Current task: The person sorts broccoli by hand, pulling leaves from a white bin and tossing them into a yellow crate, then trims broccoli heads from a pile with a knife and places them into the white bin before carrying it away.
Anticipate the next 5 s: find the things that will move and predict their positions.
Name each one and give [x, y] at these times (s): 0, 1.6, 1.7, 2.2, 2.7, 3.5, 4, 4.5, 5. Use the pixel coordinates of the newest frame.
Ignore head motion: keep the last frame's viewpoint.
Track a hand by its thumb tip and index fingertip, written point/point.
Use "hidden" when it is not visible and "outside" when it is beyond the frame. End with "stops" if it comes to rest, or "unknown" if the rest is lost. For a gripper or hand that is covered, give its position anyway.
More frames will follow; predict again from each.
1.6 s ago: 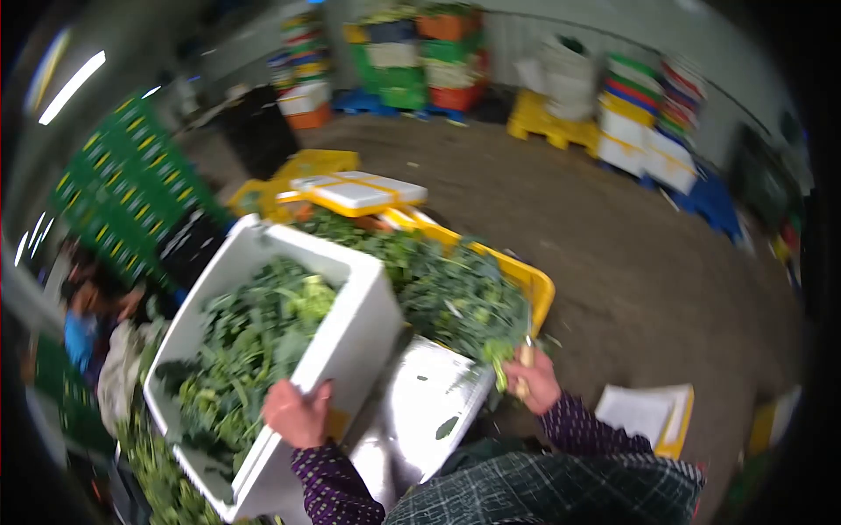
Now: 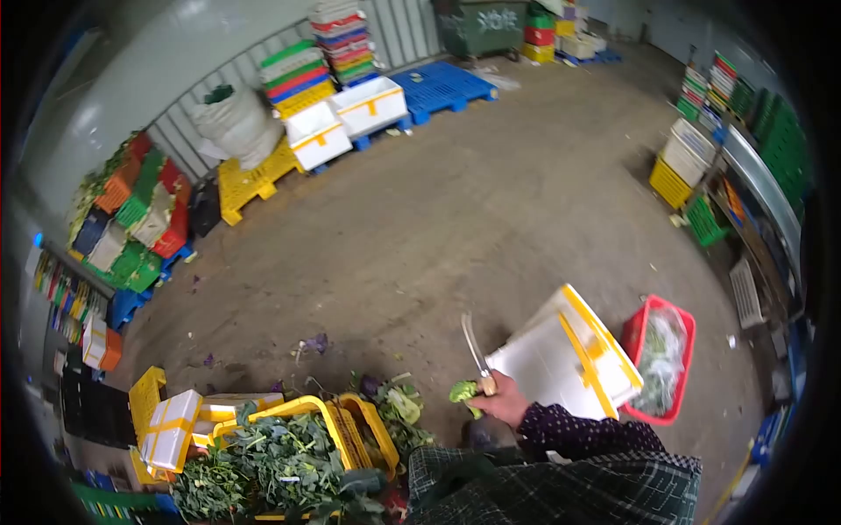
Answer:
curved knife with wooden handle: [478, 360] [308, 112] [307, 169] [286, 336] outside [265, 509] outside outside outside
left hand: [286, 522]/outside [342, 297]/[339, 304] [347, 289]/[338, 304] [408, 377]/[408, 395] [478, 502]/[486, 516] outside unknown
right hand: [469, 403]/[477, 389] [303, 123]/[305, 122] [308, 181]/[310, 178] [288, 327]/[286, 326] outside [270, 513]/[277, 509] outside outside outside

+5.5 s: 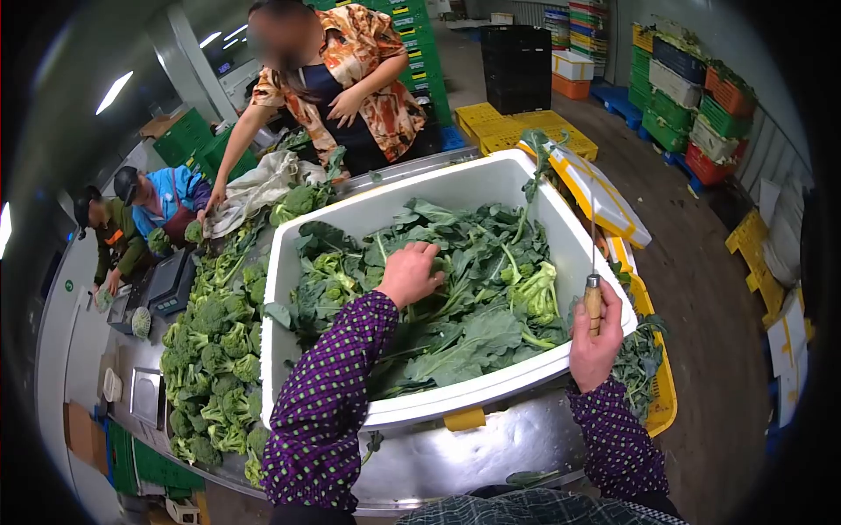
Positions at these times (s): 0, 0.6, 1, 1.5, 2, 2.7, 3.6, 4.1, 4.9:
curved knife with wooden handle: [593, 266] [591, 269] [577, 269] [584, 266] [666, 266] hidden [686, 414] [664, 431] [667, 410]
large white foam bin: [440, 291] [449, 287] [454, 288] [460, 307] [455, 426] [460, 330] [427, 299] stops
broccoli head with long leaves: [428, 273] [446, 278] [444, 280] [434, 249] [575, 180] [648, 406] [626, 438] [623, 414] [641, 391]
left hand: [442, 278]/[432, 252] [451, 300]/[435, 265] [453, 308]/[429, 266] [442, 266]/[410, 220] [582, 249]/[513, 98] [488, 411]/[459, 387] [607, 472]/[599, 428] [617, 435]/[612, 399] [631, 413]/[629, 377]
right hand: [580, 309]/[597, 282] [580, 309]/[599, 281] [572, 307]/[591, 280] [574, 305]/[597, 280] [643, 301]/[626, 291] [655, 428]/[650, 421] [660, 423]/[662, 421] [659, 435]/[674, 428] [666, 423]/[673, 413]

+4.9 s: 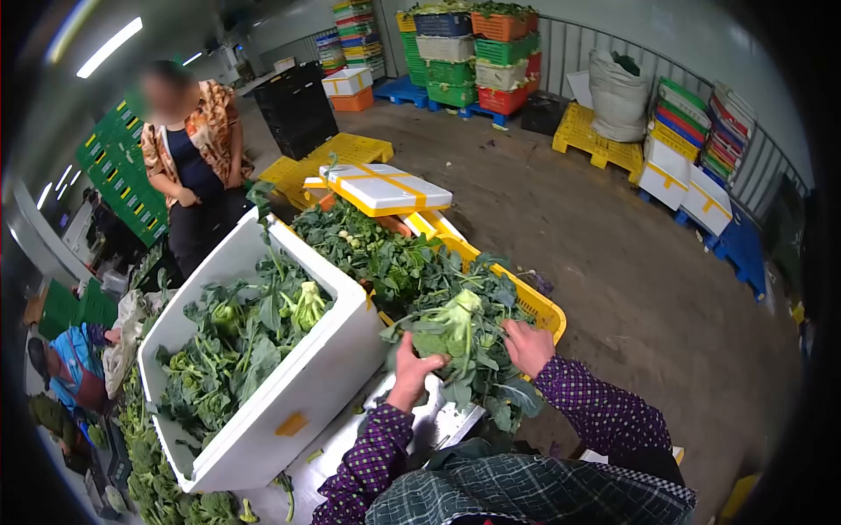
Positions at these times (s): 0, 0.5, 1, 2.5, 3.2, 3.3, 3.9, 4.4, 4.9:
curved knife with wooden handle: [497, 329] [467, 314] [485, 301] [465, 315] [389, 410] [375, 420] [436, 406] [469, 411] [486, 388]
broccoli head with long leaves: [444, 332] [447, 329] [450, 329] [418, 389] [177, 524] [167, 508] hidden hidden hidden
broccoli head with thick pale stalk: [305, 306] [305, 306] [305, 306] [305, 306] [305, 306] [305, 306] [305, 306] [305, 306] [267, 278]
left hand: [442, 355]/[427, 327] [447, 358]/[428, 316] [456, 359]/[431, 309] [417, 410]/[424, 417] outside [180, 511]/[156, 514] [118, 412]/[102, 401] [299, 312]/[289, 291] [246, 262]/[242, 265]
right hand: [507, 340]/[507, 328] [493, 328]/[488, 317] [480, 334]/[485, 327] [449, 343]/[441, 337] [380, 409]/[386, 410] [364, 415]/[369, 415] [421, 422]/[426, 422] [454, 429]/[458, 430] [469, 406]/[472, 406]

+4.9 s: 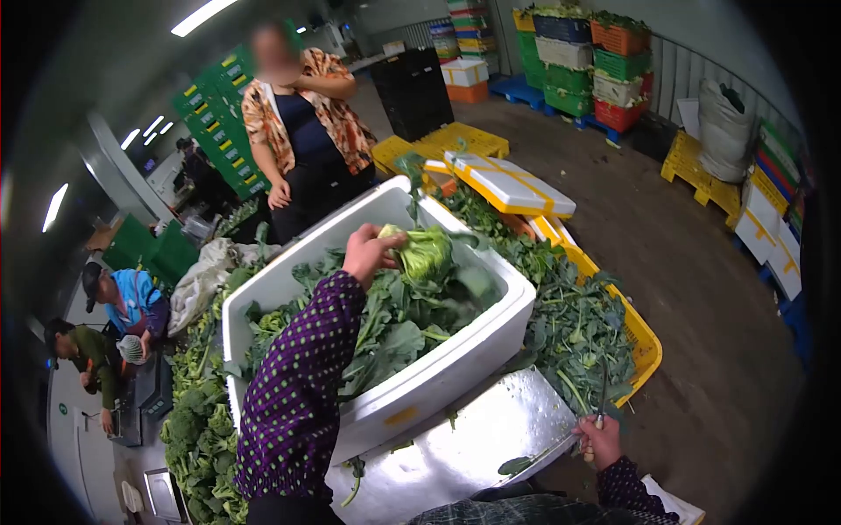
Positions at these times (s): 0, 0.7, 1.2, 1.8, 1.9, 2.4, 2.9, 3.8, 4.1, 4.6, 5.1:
curved knife with wooden handle: [602, 407] [644, 348] [597, 381] [543, 394] [535, 405] [580, 386] [629, 330] [594, 349] [594, 346] [560, 370] [530, 387]
broccoli head with thick pale stalk: [423, 256] [582, 350] [538, 393] [488, 408] [496, 413] [527, 390] [547, 366] [560, 396] [553, 409] [521, 412] [517, 438]
left hand: [402, 234]/[392, 236] [546, 356]/[569, 345] [523, 421]/[510, 387] [480, 422]/[476, 397] [484, 429]/[486, 406] [514, 406]/[516, 386] [560, 395]/[536, 343] [556, 420]/[557, 376] [546, 423]/[565, 425] [532, 452]/[476, 412] [520, 481]/[470, 455]
right hand: [582, 423]/[584, 423] [627, 374]/[619, 381] [571, 400]/[570, 391] [536, 417]/[540, 396] [546, 418]/[547, 403] [587, 402]/[590, 398] [620, 336]/[627, 318] [582, 370]/[581, 361] [585, 360]/[572, 367] [542, 400]/[519, 393] [513, 435]/[500, 429]

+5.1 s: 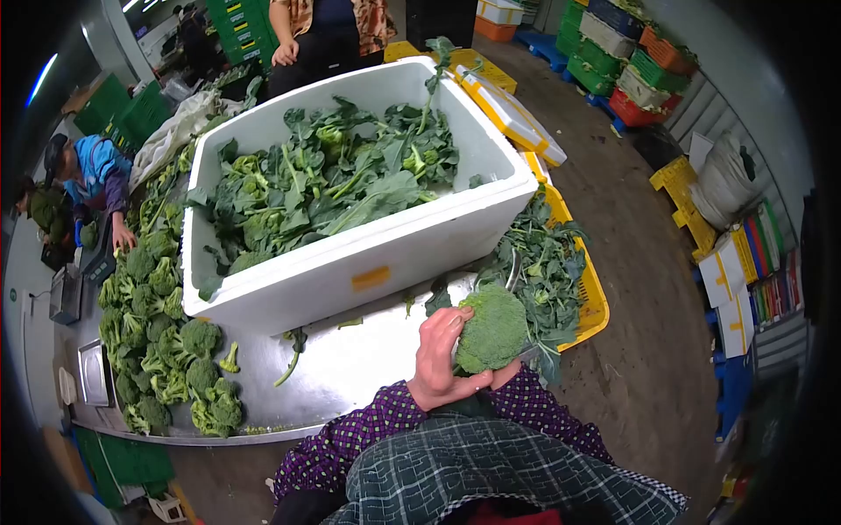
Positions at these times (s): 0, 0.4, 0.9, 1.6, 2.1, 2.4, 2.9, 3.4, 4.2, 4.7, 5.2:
curved knife with wooden handle: [513, 277] [502, 290] [491, 325] [522, 310] [521, 321] [521, 327] [536, 242] [564, 311] [567, 288] [596, 266] [603, 264]
broccoli head with thick pale stalk: [489, 328] [444, 334] [326, 380] [128, 258] hidden hidden hidden hidden hidden hidden hidden
small leafy broccoli head: [261, 231] [261, 231] [261, 231] [261, 231] [270, 228] [251, 205] [474, 277] [502, 315] [518, 292] [522, 298] [516, 301]
left hand: [498, 368]/[462, 316] [454, 370]/[399, 308] [332, 429]/[276, 362] [116, 256]/[96, 251] [260, 246]/[264, 214] [252, 226]/[246, 195] [441, 253]/[459, 226] [504, 313]/[507, 300] [531, 317]/[515, 270] [528, 322]/[510, 271] [528, 322]/[507, 283]
right hand: [485, 324]/[472, 315] [460, 309]/[459, 306] [494, 294]/[490, 299] [503, 317]/[506, 319] [500, 329]/[503, 330] [501, 332]/[504, 332] [533, 256]/[506, 242] [556, 315]/[564, 295] [544, 314]/[545, 316] [571, 272]/[562, 278] [580, 267]/[577, 268]

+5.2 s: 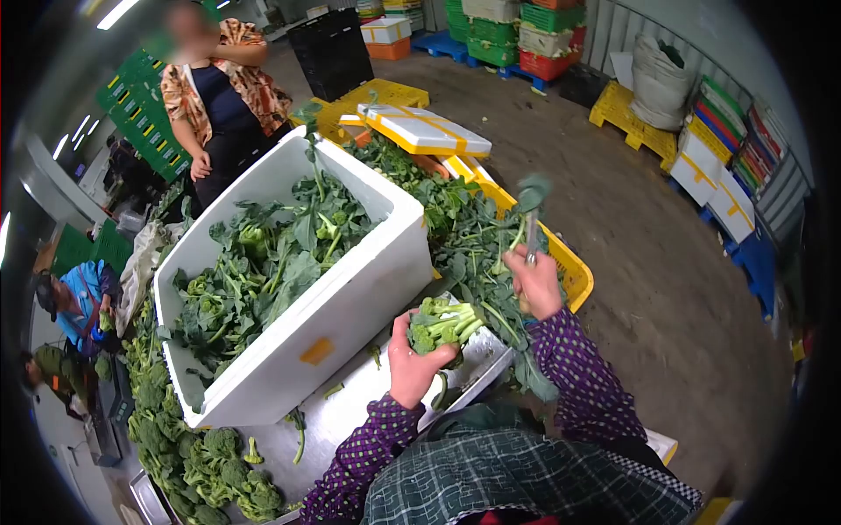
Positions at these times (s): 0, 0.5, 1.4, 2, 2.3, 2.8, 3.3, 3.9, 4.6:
curved knife with wooden handle: [531, 247] [531, 257] [467, 306] [509, 298] [491, 314] [459, 340] [451, 342] [471, 343] [445, 311]
small leafy broccoli head: [440, 328] [431, 333] [439, 351] [377, 371] [229, 474] hidden hidden hidden hidden
round broccoli head with large leaves: [234, 377] [234, 377] [234, 377] [234, 377] [234, 377] [234, 377] [234, 377] [213, 367] [275, 287]
left hand: [455, 345]/[426, 314] [432, 339]/[429, 311] [410, 339]/[449, 330] [342, 395]/[341, 362] [207, 475]/[210, 470] [143, 426]/[122, 428] [204, 358]/[202, 336] [215, 382]/[195, 346] [291, 319]/[222, 243]
right hand: [506, 261]/[506, 263] [504, 265]/[497, 276] [485, 312]/[476, 296] [505, 311]/[504, 299] [500, 337]/[512, 323] [462, 364]/[465, 349] [451, 361]/[454, 349] [467, 361]/[469, 349] [425, 323]/[420, 290]

